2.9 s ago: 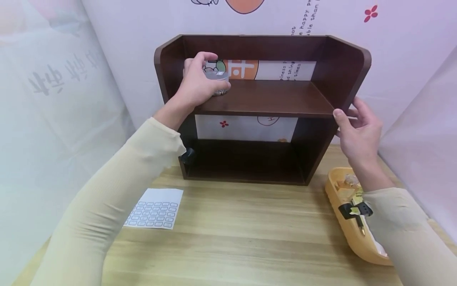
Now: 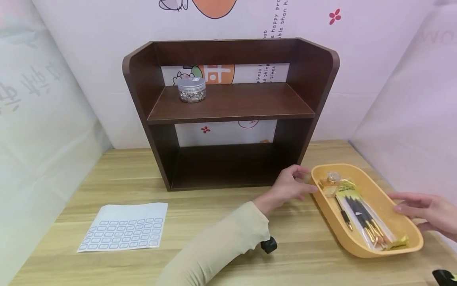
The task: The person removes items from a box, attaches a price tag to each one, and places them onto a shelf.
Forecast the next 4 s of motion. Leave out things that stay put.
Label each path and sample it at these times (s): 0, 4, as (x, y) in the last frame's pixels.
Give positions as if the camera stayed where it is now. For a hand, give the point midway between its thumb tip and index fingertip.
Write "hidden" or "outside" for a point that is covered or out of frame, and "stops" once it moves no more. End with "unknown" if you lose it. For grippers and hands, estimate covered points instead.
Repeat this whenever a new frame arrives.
glass perfume bottle: (331, 184) (302, 175)
left hand: (319, 182) (308, 171)

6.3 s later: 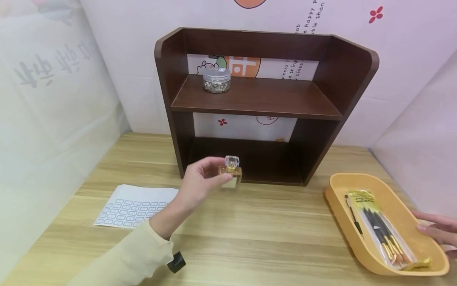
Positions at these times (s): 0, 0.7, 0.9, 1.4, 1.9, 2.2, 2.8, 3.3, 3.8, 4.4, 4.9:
glass perfume bottle: (230, 173) (232, 211) (233, 211) (235, 213) (239, 213) stops
sheet of blue-bordered price labels: (136, 207) (136, 207) (136, 207) (136, 207) (136, 207) (136, 207) (145, 206) (143, 207) (135, 210) (141, 205) (163, 187)
left hand: (234, 170) (238, 205) (239, 207) (240, 210) (242, 210) (210, 200) (154, 209) (132, 207) (114, 212) (123, 194) (149, 179)

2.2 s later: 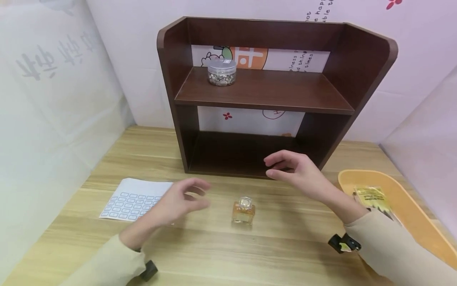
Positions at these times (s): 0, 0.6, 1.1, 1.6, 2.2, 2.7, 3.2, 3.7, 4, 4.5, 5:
sheet of blue-bordered price labels: (139, 200) (150, 201) (147, 202) (140, 204) (145, 199) (167, 183) (196, 166) (219, 158) (226, 161) (227, 161) (227, 164)
left hand: (214, 196) (158, 204) (137, 201) (119, 206) (127, 188) (152, 174) (185, 161) (213, 155) (221, 157) (224, 159) (224, 161)
right hand: (271, 170) (240, 168) (219, 173) (210, 175) (200, 170) (194, 159) (209, 141) (231, 150) (238, 152) stops

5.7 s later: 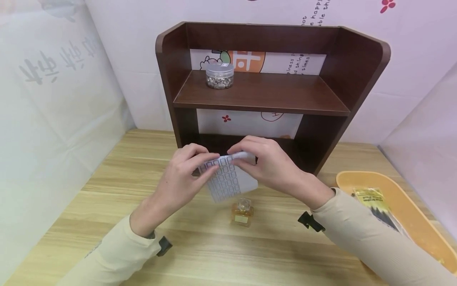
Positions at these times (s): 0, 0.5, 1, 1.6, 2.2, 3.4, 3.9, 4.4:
sheet of blue-bordered price labels: (230, 176) (229, 174) (230, 175) (229, 179) (226, 180) (197, 214) (184, 212) (141, 204)
small price tag sticker: hidden hidden hidden hidden (229, 156) (256, 169) (263, 183) (263, 195)
left hand: (223, 163) (223, 161) (223, 162) (223, 162) (221, 164) (192, 207) (184, 221) (151, 214)
right hand: (236, 159) (236, 154) (235, 154) (235, 157) (232, 159) (264, 173) (270, 188) (271, 200)

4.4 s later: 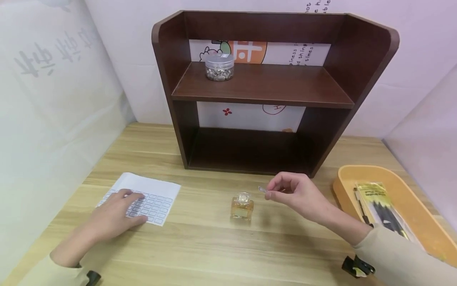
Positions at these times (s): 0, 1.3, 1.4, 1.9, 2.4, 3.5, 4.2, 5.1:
sheet of blue-bordered price labels: (141, 199) (116, 194) stops
small price tag sticker: (263, 190) (253, 212) (251, 213) (245, 212) (244, 210) (245, 210) (246, 209) (248, 205)
left hand: (151, 208) (211, 193) (220, 195) (242, 200) (245, 204) stops
right hand: (271, 195) (262, 216) (260, 216) (253, 215) (252, 212) (254, 213) (257, 210) (346, 125)

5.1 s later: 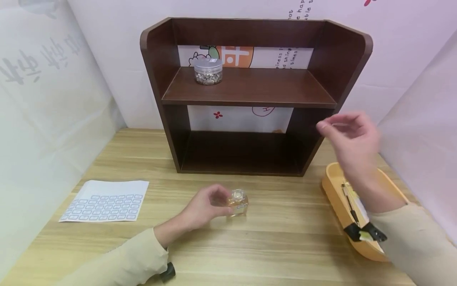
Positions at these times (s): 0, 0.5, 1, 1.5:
glass perfume bottle: (238, 203) (237, 202) (242, 184) (269, 129)
small price tag sticker: (241, 205) (240, 204) (244, 187) (272, 130)
left hand: (236, 205) (236, 203) (241, 182) (265, 124)
right hand: (329, 123) (341, 90) stops

